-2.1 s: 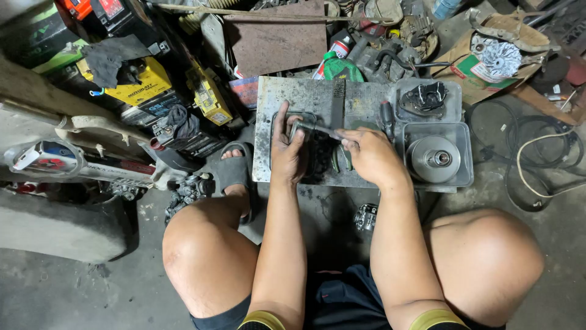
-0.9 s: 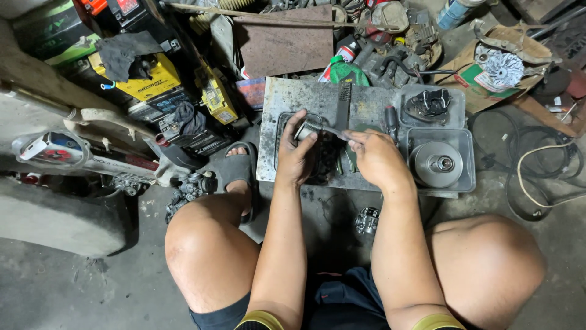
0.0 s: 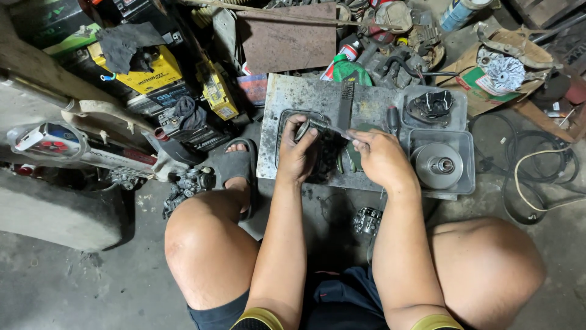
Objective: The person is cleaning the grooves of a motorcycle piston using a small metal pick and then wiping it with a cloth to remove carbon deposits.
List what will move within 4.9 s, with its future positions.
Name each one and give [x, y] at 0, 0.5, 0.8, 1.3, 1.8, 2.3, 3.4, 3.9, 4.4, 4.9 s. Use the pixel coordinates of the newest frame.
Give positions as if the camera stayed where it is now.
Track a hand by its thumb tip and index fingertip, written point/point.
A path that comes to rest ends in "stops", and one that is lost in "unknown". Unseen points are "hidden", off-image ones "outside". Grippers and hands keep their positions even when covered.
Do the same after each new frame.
gray toothbrush-style cleaning brush: [342, 133] [347, 130] [344, 131] [343, 136] [343, 133] [346, 141] [332, 149] [341, 138] [337, 146] [336, 147]
left hand: [319, 131]/[306, 120] [318, 130]/[302, 110] [324, 134]/[300, 109] [325, 138]/[311, 110] [316, 135]/[312, 114] [308, 132]/[299, 109] [298, 128]/[299, 108] [305, 123]/[295, 108] [303, 125]/[293, 108] [309, 124]/[299, 110]
right hand: [358, 144]/[348, 138] [361, 138]/[349, 129] [357, 140]/[345, 130] [356, 145]/[345, 136] [357, 143]/[346, 131] [357, 150]/[350, 142] [342, 158]/[335, 155] [346, 144]/[344, 136] [343, 153]/[333, 148] [341, 155]/[334, 150]

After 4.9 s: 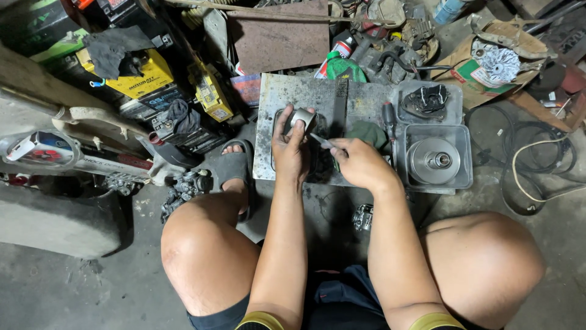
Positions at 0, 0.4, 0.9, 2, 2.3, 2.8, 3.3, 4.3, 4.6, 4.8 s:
gray toothbrush-style cleaning brush: [329, 144] [327, 147] [330, 147] [337, 137] [337, 139] [338, 136] [341, 126] [332, 131] [323, 142] [324, 147]
left hand: [301, 122]/[290, 107] [296, 125]/[286, 107] [298, 124]/[286, 106] [308, 125]/[287, 100] [317, 127]/[293, 98] [319, 125]/[293, 100] [318, 120]/[289, 104] [288, 116]/[277, 105] [289, 121]/[283, 106] [286, 124]/[281, 102]
right hand: [334, 151]/[327, 147] [333, 153]/[325, 151] [334, 154]/[328, 149] [336, 142]/[334, 140] [336, 144]/[332, 143] [338, 141]/[337, 139] [339, 129]/[340, 121] [334, 136]/[330, 117] [330, 145]/[321, 140] [330, 149]/[318, 154]

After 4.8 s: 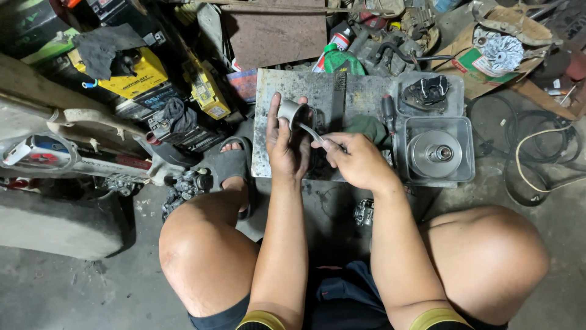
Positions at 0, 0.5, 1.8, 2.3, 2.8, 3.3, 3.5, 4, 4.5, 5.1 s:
gray toothbrush-style cleaning brush: [322, 142] [329, 136] [331, 129] [326, 141] [330, 142] [335, 137] [331, 139] [338, 135] [331, 126] [327, 135]
left hand: [282, 120]/[277, 98] [288, 122]/[275, 96] [287, 108]/[278, 106] [288, 111]/[280, 99] [291, 120]/[277, 88] [292, 120]/[277, 87] [293, 120]/[277, 88] [293, 113]/[278, 100] [284, 108]/[272, 114] [291, 109]/[275, 106]
right hand: [328, 144]/[316, 150] [334, 145]/[327, 138] [333, 134]/[332, 126] [336, 147]/[328, 153] [340, 139]/[325, 152] [345, 135]/[327, 139] [335, 145]/[322, 135] [339, 143]/[337, 132] [331, 133]/[332, 134] [336, 139]/[329, 135]

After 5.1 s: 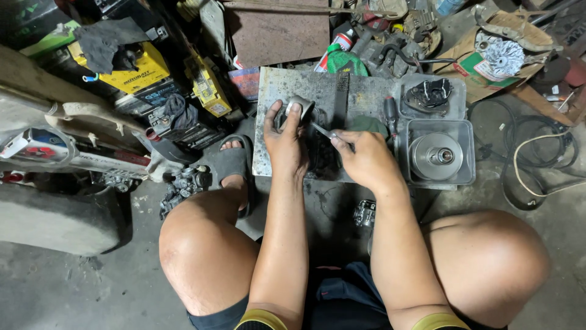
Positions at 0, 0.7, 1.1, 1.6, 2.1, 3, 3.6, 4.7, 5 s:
gray toothbrush-style cleaning brush: [331, 136] [337, 130] [330, 141] [329, 134] [322, 139] [327, 136] [324, 143] [350, 133] [337, 131]
left hand: [295, 109]/[279, 106] [293, 111]/[276, 98] [292, 116]/[277, 96] [277, 115]/[271, 89] [278, 118]/[280, 90] [278, 118]/[270, 93] [286, 117]/[271, 92] [293, 116]/[264, 93] [302, 120]/[274, 93]
right hand: [340, 141]/[332, 136] [338, 135]/[331, 125] [337, 147]/[326, 150] [337, 142]/[331, 140] [325, 144]/[319, 142] [334, 142]/[331, 134] [329, 149]/[328, 171] [357, 143]/[349, 144] [344, 140]/[334, 137]

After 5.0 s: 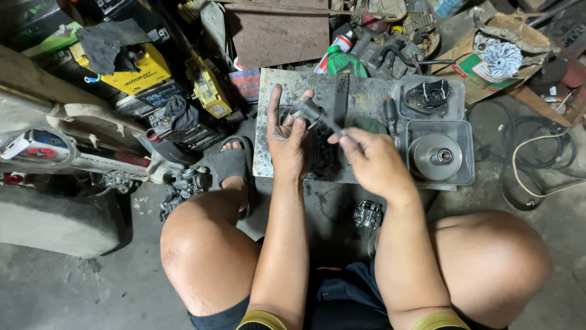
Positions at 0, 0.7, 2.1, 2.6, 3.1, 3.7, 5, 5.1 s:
silver flanged metal sleeve: [307, 112] [307, 116] [298, 113] [293, 114] [297, 110] [298, 110] [304, 111] [307, 110]
left hand: [303, 120]/[274, 93] [297, 119]/[281, 92] [284, 117]/[285, 94] [277, 114]/[290, 92] [292, 119]/[291, 92] [286, 117]/[290, 91] [287, 125]/[291, 95] [300, 124]/[291, 94]
right hand: [344, 140]/[334, 137] [343, 135]/[341, 131] [334, 137]/[330, 131] [337, 137]/[332, 133] [333, 137]/[329, 132] [333, 136]/[331, 131] [338, 143]/[333, 137] [335, 142]/[332, 136]

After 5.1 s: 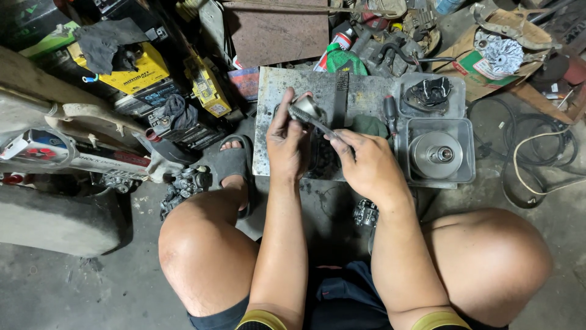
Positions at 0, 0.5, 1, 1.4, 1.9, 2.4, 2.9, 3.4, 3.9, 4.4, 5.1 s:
silver flanged metal sleeve: [305, 108] [312, 107] [314, 105] [317, 108] [323, 114] [323, 113] [329, 119] [308, 114] stops
gray toothbrush-style cleaning brush: [328, 131] [340, 130] [345, 129] [349, 122] [348, 124] [353, 123] [360, 118] [344, 129] [337, 127] [340, 125] [340, 123]
left hand: [298, 122]/[288, 92] [314, 124]/[294, 94] [322, 123]/[297, 92] [326, 126]/[302, 92] [331, 130]/[310, 101] [328, 129]/[308, 92] [341, 139]/[317, 98] [301, 121]/[302, 95] [302, 121]/[303, 99] [303, 123]/[302, 106] [285, 123]/[300, 94]
right hand: [333, 140]/[330, 134] [350, 142]/[342, 134] [358, 141]/[351, 136] [359, 135]/[353, 129] [359, 136]/[352, 133] [362, 136]/[356, 131] [370, 132]/[364, 129] [362, 141]/[354, 135] [352, 139]/[347, 133] [348, 137]/[344, 131] [347, 137]/[342, 131]

